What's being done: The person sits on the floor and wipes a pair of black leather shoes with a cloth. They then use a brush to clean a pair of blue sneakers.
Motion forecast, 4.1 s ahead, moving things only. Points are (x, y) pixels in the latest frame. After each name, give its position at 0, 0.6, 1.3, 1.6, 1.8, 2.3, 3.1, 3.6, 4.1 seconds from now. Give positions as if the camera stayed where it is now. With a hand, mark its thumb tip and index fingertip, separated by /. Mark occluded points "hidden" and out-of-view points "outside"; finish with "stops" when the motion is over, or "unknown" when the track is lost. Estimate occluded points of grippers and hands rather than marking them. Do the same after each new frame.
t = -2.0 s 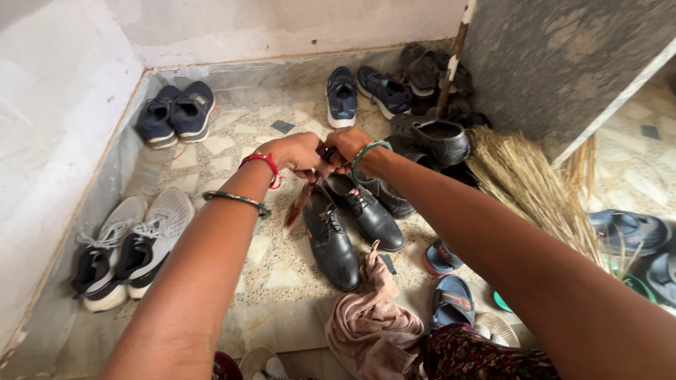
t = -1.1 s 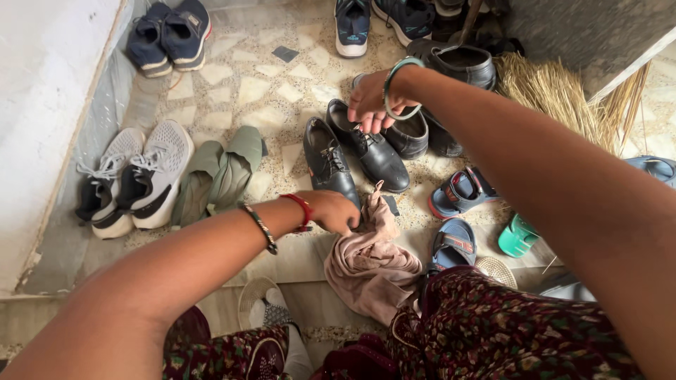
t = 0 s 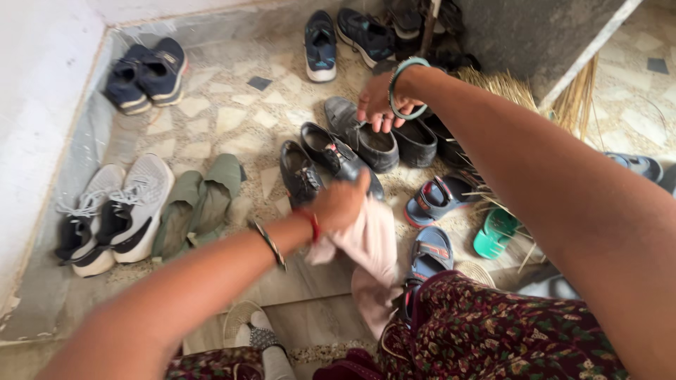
pink cloth: (370, 248) (327, 85) (330, 107) (315, 85) (323, 133) (335, 37) (335, 67) (382, 167) (381, 170)
left hand: (355, 198)/(361, 170) (288, 12)/(270, 1) (322, 104)/(295, 55) (320, 51)/(305, 40) (316, 108)/(307, 90) (322, 25)/(298, 23) (265, 136)/(264, 130) (258, 144)/(256, 140) (260, 145)/(255, 141)
right hand: (371, 123)/(362, 117) (335, 106)/(329, 69) (341, 42)/(339, 30) (356, 12)/(353, 26) (380, 88)/(374, 86) (318, 98)/(357, 13) (355, 93)/(371, 52) (377, 130)/(382, 94) (376, 128)/(387, 101)

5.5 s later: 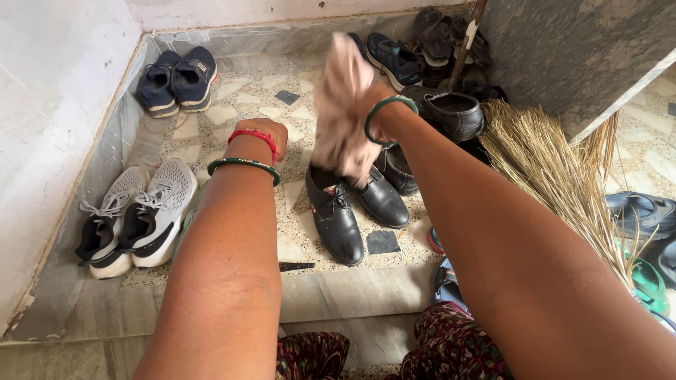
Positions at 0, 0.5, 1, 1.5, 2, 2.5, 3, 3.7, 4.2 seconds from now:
pink cloth: (343, 111) (349, 181) (402, 208) (383, 161) (386, 150) (363, 120) (293, 174) (306, 155) (320, 153)
left hand: (268, 155)/(268, 151) (267, 160)/(265, 155) (267, 159)/(265, 155) (271, 160)/(266, 157) (266, 156)/(262, 152) (371, 118)/(368, 66) (275, 126)/(269, 116) (278, 114)/(268, 105) (324, 130)/(309, 115)
right hand: (355, 102)/(371, 87) (371, 123)/(376, 112) (423, 159)/(423, 149) (401, 114)/(404, 109) (413, 115)/(414, 119) (401, 43)/(391, 61) (402, 96)/(400, 98) (413, 110)/(406, 109) (408, 113)/(401, 113)

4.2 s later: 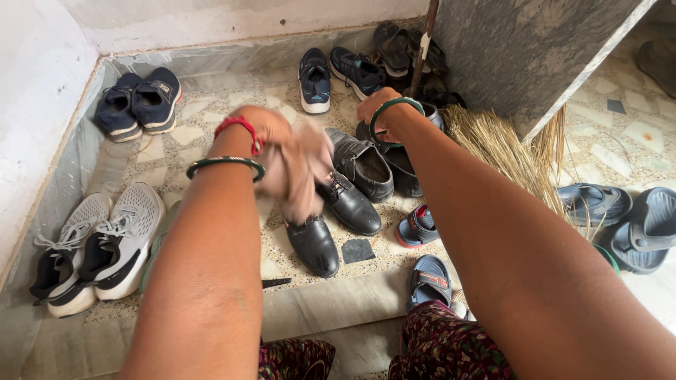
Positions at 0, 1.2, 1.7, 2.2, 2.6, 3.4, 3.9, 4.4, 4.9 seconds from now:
pink cloth: (296, 167) (302, 139) (314, 95) (322, 117) (315, 104) (264, 122) (289, 181) (276, 138) (271, 142)
left hand: (297, 145)/(282, 130) (293, 89)/(299, 88) (270, 35)/(289, 14) (287, 118)/(270, 76) (311, 136)/(298, 104) (243, 93)/(229, 80) (268, 166)/(263, 169) (267, 157)/(253, 142) (239, 123)/(233, 118)
right hand: (380, 123)/(374, 123) (348, 140)/(341, 112) (314, 132)/(327, 116) (364, 78)/(361, 68) (340, 45)/(322, 41) (362, 87)/(366, 98) (357, 99)/(363, 107) (354, 97)/(361, 104) (352, 103)/(355, 108)

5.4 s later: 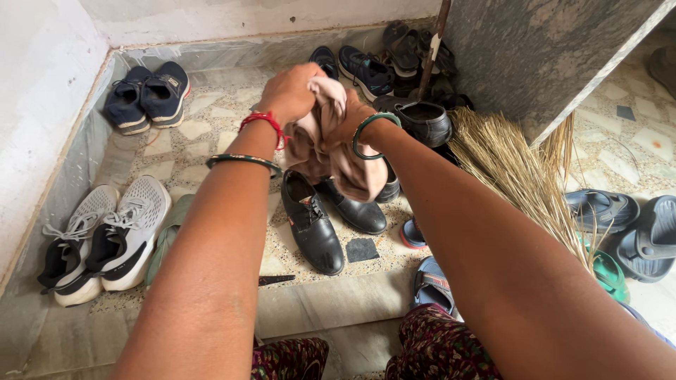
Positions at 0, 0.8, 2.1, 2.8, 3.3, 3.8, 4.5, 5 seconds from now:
pink cloth: (330, 139) (329, 150) (350, 188) (344, 176) (342, 197) (328, 152) (325, 148) (338, 123)
left hand: (305, 93)/(323, 79) (242, 137)/(244, 109) (239, 141)/(236, 121) (237, 143)/(234, 133) stops
right hand: (326, 146)/(347, 94) (332, 131)/(341, 103) (350, 156)/(355, 148) (351, 144)/(350, 127) (360, 180)/(353, 154) (341, 149)/(333, 126) (347, 146)/(332, 122) (361, 103)/(357, 63)

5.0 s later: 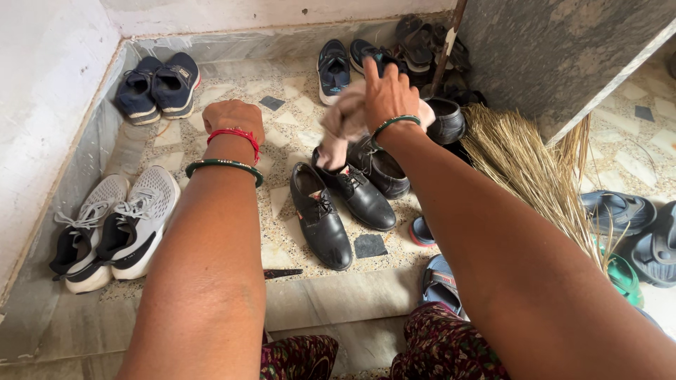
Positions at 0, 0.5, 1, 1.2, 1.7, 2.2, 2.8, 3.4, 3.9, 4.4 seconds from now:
pink cloth: (349, 118) (380, 183) (322, 134) (314, 193) (277, 141) (281, 100) (224, 167) (348, 222) (356, 168) (369, 167)
left hand: (245, 140)/(243, 132) (265, 141)/(256, 131) (313, 131)/(310, 112) (289, 174)/(274, 158) (266, 163)/(253, 145) (287, 122)/(265, 85) (285, 134)/(275, 117) (324, 176)/(329, 159) (342, 164)/(342, 160) (358, 134)/(353, 123)
right hand: (372, 98)/(369, 57) (381, 154)/(376, 135) (336, 120)/(331, 94) (331, 142)/(331, 126) (348, 131)/(348, 120) (347, 132)/(348, 121) (364, 131)/(363, 121) stops

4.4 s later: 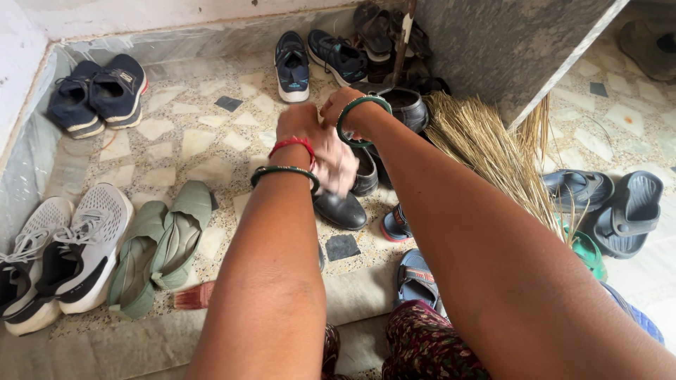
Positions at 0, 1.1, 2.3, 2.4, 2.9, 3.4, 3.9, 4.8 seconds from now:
pink cloth: (334, 164) (237, 199) (306, 107) (308, 100) (327, 91) (277, 113) (269, 109) (296, 102)
left hand: (320, 129)/(313, 119) (226, 132)/(210, 126) (288, 50)/(306, 28) (270, 61)/(287, 29) (287, 146)/(270, 81) (258, 107)/(240, 94) (254, 84)/(221, 63) (292, 100)/(297, 77)
right hand: (326, 127)/(322, 117) (329, 123)/(325, 111) (327, 105)/(330, 98) (348, 80)/(346, 71) (340, 42)/(344, 33) (333, 68)/(334, 81) (330, 83)/(329, 84) (328, 148)/(326, 58)

